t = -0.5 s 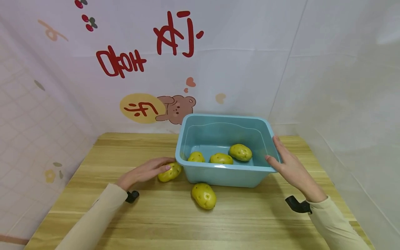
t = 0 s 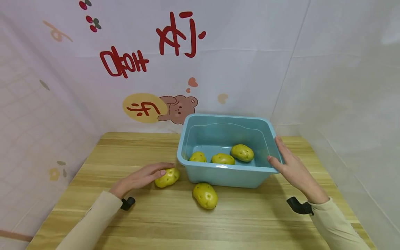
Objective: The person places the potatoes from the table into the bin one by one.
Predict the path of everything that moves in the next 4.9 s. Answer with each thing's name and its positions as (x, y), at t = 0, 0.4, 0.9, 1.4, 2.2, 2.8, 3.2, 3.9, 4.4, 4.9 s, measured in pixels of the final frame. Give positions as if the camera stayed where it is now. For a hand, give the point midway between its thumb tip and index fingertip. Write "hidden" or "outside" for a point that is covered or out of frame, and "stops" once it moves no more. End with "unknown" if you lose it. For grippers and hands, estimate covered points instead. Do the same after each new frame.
yellow potato: (167, 178) (167, 177) (167, 176) (166, 181) (166, 183) (165, 182) (165, 182) (169, 178) (177, 168) (192, 155)
left hand: (169, 170) (168, 171) (169, 176) (171, 182) (171, 184) (170, 184) (171, 184) (175, 181) (183, 172) (198, 159)

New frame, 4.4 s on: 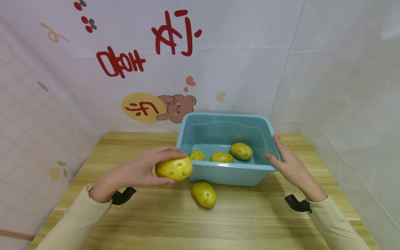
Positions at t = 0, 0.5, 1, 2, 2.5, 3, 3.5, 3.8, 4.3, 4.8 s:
yellow potato: (174, 167) (188, 153) (204, 140) (228, 128) (225, 128) (219, 128) (212, 150) stops
left hand: (180, 171) (194, 158) (210, 143) (234, 129) (230, 130) (224, 128) (223, 116) (205, 117) (183, 132) (184, 138)

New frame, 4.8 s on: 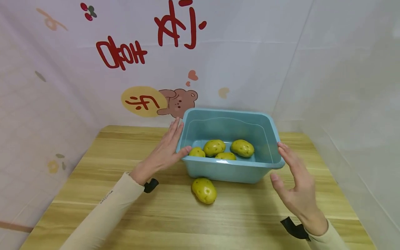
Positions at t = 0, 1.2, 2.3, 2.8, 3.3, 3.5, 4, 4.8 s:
yellow potato: (204, 191) (204, 191) (205, 201) (205, 201) (206, 201) (207, 201) (213, 201) (227, 195)
right hand: (278, 162) (205, 195) (200, 199) (203, 200) (204, 202) (205, 202) (211, 202) (224, 196)

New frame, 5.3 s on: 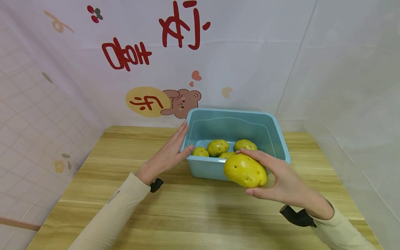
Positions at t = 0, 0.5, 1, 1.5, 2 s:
yellow potato: (246, 172) (252, 134) (234, 116) (218, 119) (212, 127)
right hand: (244, 172) (251, 135) (233, 117) (217, 119) (210, 126)

